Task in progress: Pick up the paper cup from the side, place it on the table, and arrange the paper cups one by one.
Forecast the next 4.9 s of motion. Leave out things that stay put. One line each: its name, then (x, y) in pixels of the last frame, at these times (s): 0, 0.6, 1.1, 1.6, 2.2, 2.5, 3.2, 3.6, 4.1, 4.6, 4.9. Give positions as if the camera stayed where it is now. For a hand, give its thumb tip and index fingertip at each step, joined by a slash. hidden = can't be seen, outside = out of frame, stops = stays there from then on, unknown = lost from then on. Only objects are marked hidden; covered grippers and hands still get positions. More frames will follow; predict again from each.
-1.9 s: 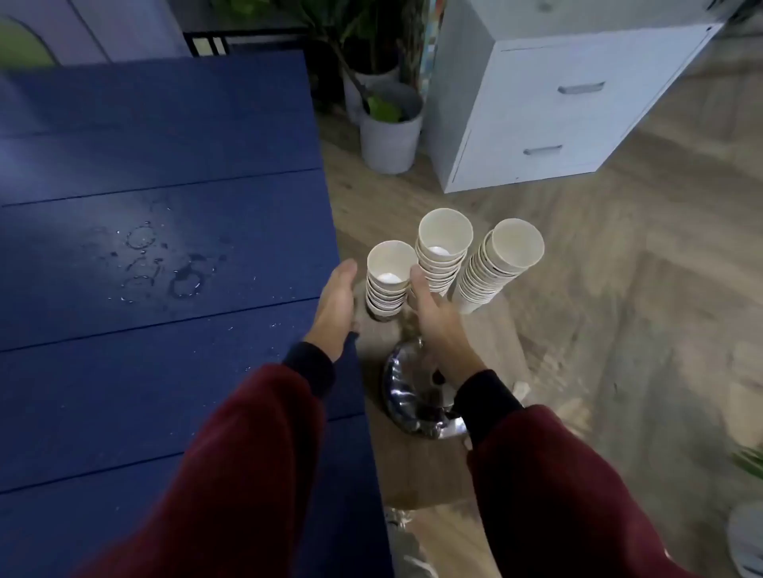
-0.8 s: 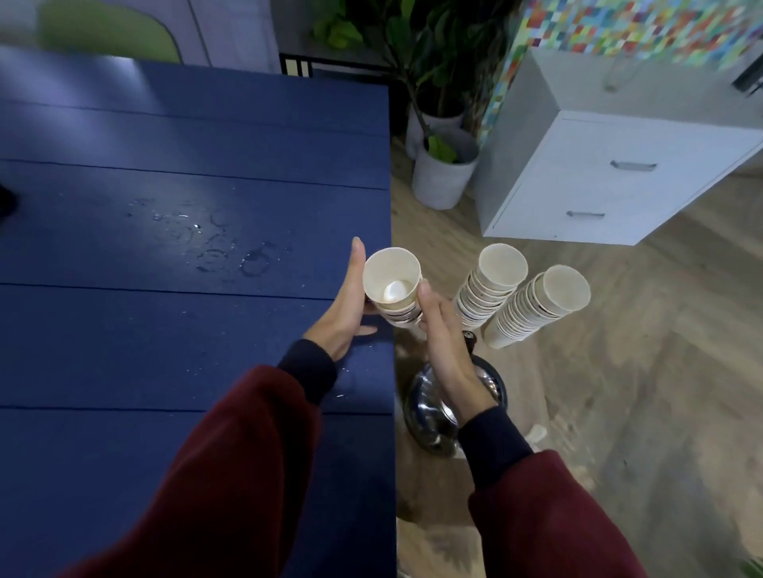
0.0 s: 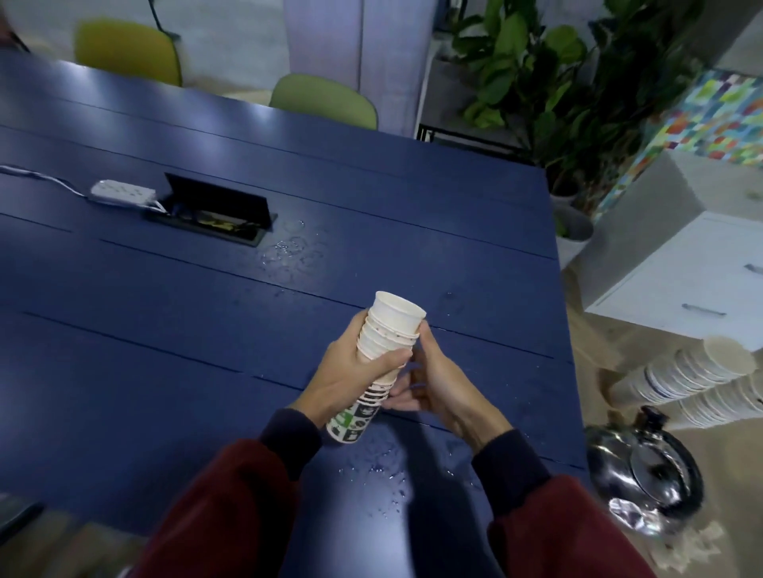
stack of paper cups with green-patterned base: (376, 367) (280, 382) (196, 327) (214, 303) (198, 314) (195, 312) (206, 325) (203, 327) (196, 328) (177, 344) (187, 344)
dotted paper cup: hidden hidden hidden hidden hidden hidden (266, 293) (323, 279) (319, 284) stops
left hand: (408, 354)/(393, 323) (323, 355)/(310, 314) (233, 291)/(234, 281) (248, 278)/(252, 273) (235, 289)/(239, 285) (230, 281)/(235, 282) (248, 298)/(253, 299) (242, 294)/(247, 301) (234, 300)/(244, 304) (226, 310)/(222, 323) (231, 316)/(230, 319)
right hand: (419, 321)/(382, 358) (325, 317)/(326, 330) (311, 256)/(309, 252) (284, 248)/(290, 246) (268, 228)/(265, 243) (266, 259)/(262, 257) (268, 274)/(264, 294) (303, 285)/(304, 288) (237, 282)/(243, 305) (246, 285)/(253, 297) (227, 291)/(237, 294)

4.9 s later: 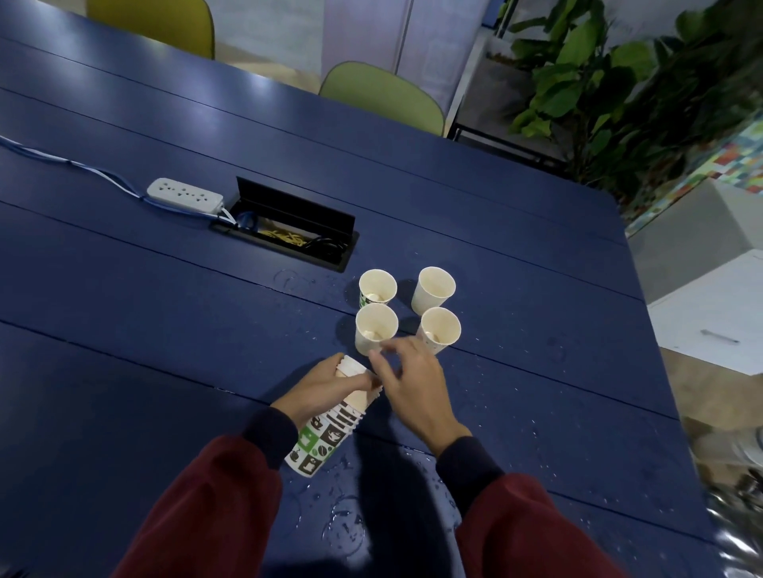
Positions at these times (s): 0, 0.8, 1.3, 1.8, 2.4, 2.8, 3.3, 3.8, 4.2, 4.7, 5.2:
stack of paper cups with green-patterned base: (331, 417) (445, 436) (434, 427) (464, 434) (434, 438) (437, 440) (392, 471) (378, 462) (360, 473) (350, 447) (447, 461)
white paper cup: hidden (524, 308) (488, 316) stops
orange-printed paper cup: hidden hidden hidden hidden hidden hidden hidden hidden (400, 405) (411, 373) (408, 373)
left hand: (380, 384)/(365, 381) (472, 367)/(471, 399) (459, 364)/(456, 394) (498, 406)/(488, 406) (470, 410)/(457, 412) (474, 418)/(472, 413) (436, 445)/(424, 440) (432, 435)/(418, 421) (396, 475)/(389, 444) (389, 439)/(370, 423) (481, 464)/(478, 436)
right hand: (374, 353)/(376, 352) (536, 321)/(529, 335) (496, 330)/(499, 314) (495, 384)/(491, 394) (507, 370)/(499, 367) (473, 386)/(484, 418) (495, 373)/(495, 399) (437, 404)/(433, 405) (425, 391)/(422, 415) (412, 396)/(410, 382) (487, 426)/(488, 450)

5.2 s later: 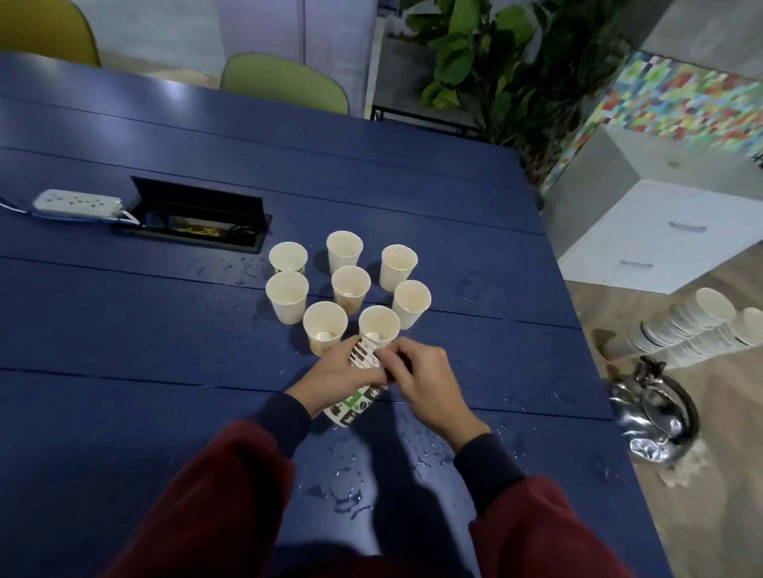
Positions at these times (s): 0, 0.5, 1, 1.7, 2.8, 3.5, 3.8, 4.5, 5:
stack of paper cups with green-patterned base: (356, 387) (455, 371) (449, 356) (470, 358) (456, 359) (445, 379) hidden hidden hidden
green-patterned paper cup: hidden (494, 277) (458, 272) stops
green-patterned paper cup: hidden hidden hidden (476, 329) (518, 300) stops
green-patterned paper cup: hidden hidden hidden hidden (476, 316) (456, 314) stops
green-patterned paper cup: hidden hidden hidden hidden hidden hidden (483, 347) (497, 336) (498, 335)
green-patterned paper cup: hidden hidden hidden hidden hidden hidden (430, 384) (436, 359) (429, 360)
left hand: (384, 383)/(382, 362) (489, 355)/(460, 351) (470, 343)/(458, 346) (505, 344)/(479, 347) (490, 358)/(447, 341) (464, 389)/(455, 375) (470, 396)/(442, 372) (476, 375)/(449, 325) (565, 368)/(558, 338)
right hand: (380, 347)/(386, 368) (508, 284)/(504, 291) (466, 288)/(460, 277) (500, 311)/(497, 330) (496, 306)/(496, 319) (461, 351)/(470, 373) (517, 333)/(512, 355) (502, 352)/(503, 335) (592, 373)/(588, 365)

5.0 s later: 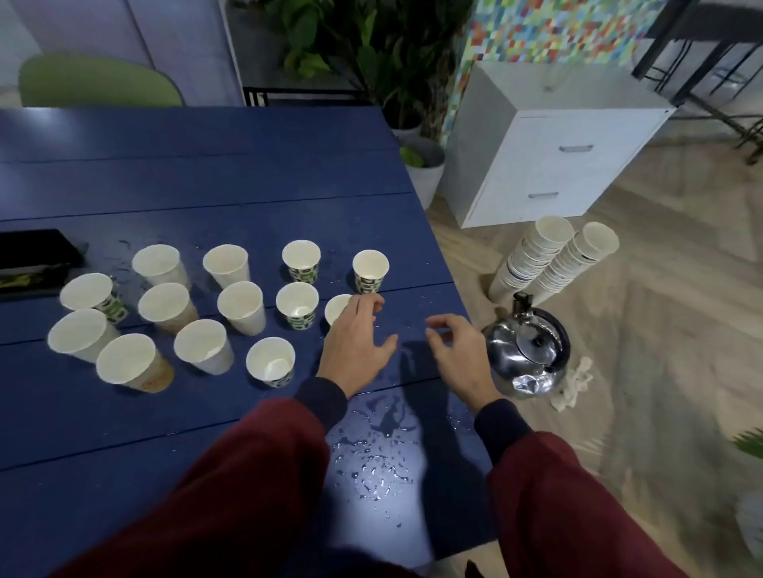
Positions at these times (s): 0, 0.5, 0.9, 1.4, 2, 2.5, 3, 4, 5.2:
tall stack of white paper cups: (533, 256) (533, 256) (533, 256) (528, 254) (507, 234) (391, 325) (212, 449) (100, 447) (100, 447)
short stack of white paper cups: hidden hidden hidden hidden hidden hidden (254, 357) (238, 385) (352, 404)
left hand: (394, 337)/(382, 308) (506, 293)/(495, 270) (523, 273)/(520, 248) (507, 280)/(511, 263) (514, 279)/(495, 236) (402, 381)/(382, 322) (243, 448)/(213, 406) (149, 389)/(78, 377) (386, 367)/(352, 368)
right hand: (431, 333)/(428, 325) (556, 290)/(553, 288) (543, 278)/(550, 264) (528, 267)/(534, 256) (505, 266)/(509, 248) (374, 364)/(373, 346) (232, 400)/(235, 366) (214, 418)/(234, 377) (421, 300)/(419, 291)

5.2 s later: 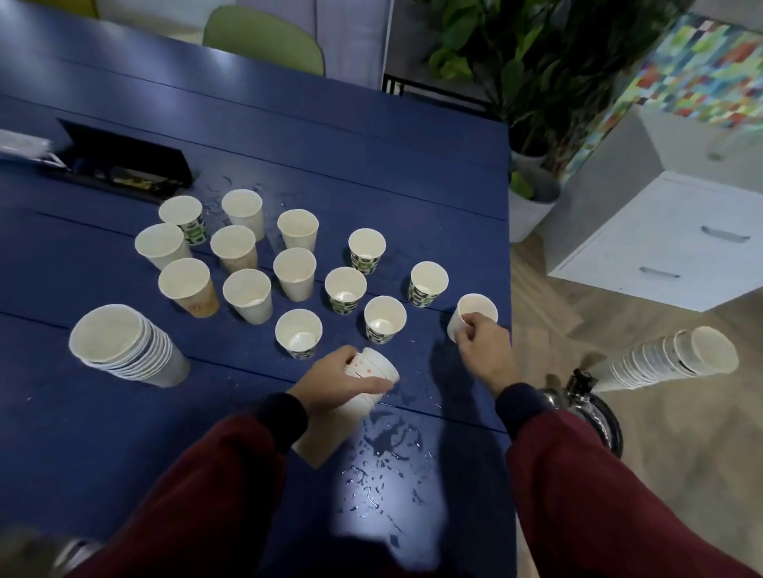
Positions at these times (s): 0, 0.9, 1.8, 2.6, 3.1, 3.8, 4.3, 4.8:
short stack of white paper cups: (348, 405) (348, 429) (297, 450) (247, 437) (261, 442) (284, 475) (286, 458) (297, 426)
white paper cup: hidden hidden hidden hidden hidden (353, 416) (409, 377) (413, 377)
left hand: (395, 384)/(364, 370) (389, 385)/(372, 384) (339, 417)/(327, 410) (293, 431)/(295, 416) (311, 421)/(308, 405) (347, 465)/(342, 419) (338, 440)/(318, 399) (330, 418)/(320, 395)
right hand: (462, 331)/(464, 321) (431, 355)/(433, 339) (367, 363)/(368, 373) (298, 393)/(291, 416) (441, 407)/(437, 412) (376, 404)/(374, 434) (398, 403)/(401, 395) (318, 406)/(319, 414)

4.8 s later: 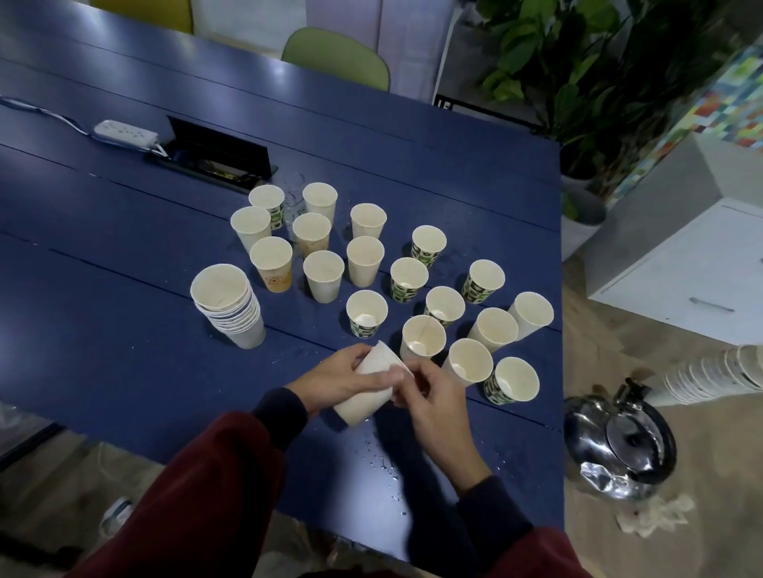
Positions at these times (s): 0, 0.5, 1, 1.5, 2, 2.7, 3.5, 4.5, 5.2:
tall stack of white paper cups: (229, 306) (229, 306) (229, 306) (229, 306) (209, 287) (156, 313) (157, 248) (150, 254) (150, 254)
dotted paper cup: hidden (403, 331) (394, 368) (407, 372) stops
white paper cup: hidden (322, 354) (321, 317) (329, 317) stops
white paper cup: hidden hidden hidden hidden hidden (260, 284) (246, 298) (223, 304) (259, 302)
dotted paper cup: hidden hidden hidden hidden hidden (246, 299) (222, 308) (209, 321) (220, 293)
left hand: (405, 378)/(388, 364) (350, 359)/(326, 334) (335, 349)/(304, 314) (262, 344)/(216, 329) (219, 315)/(202, 288) (174, 303)/(183, 277) (162, 264)/(140, 224) (208, 345)/(209, 312) (220, 329)/(211, 283)
right hand: (396, 365)/(393, 375) (416, 335)/(411, 345) (387, 384)/(386, 380) (312, 332)/(314, 331) (197, 266)/(208, 279) (253, 296)/(249, 304) (240, 302)/(240, 310) (245, 297)/(235, 305) (253, 310)/(260, 303)

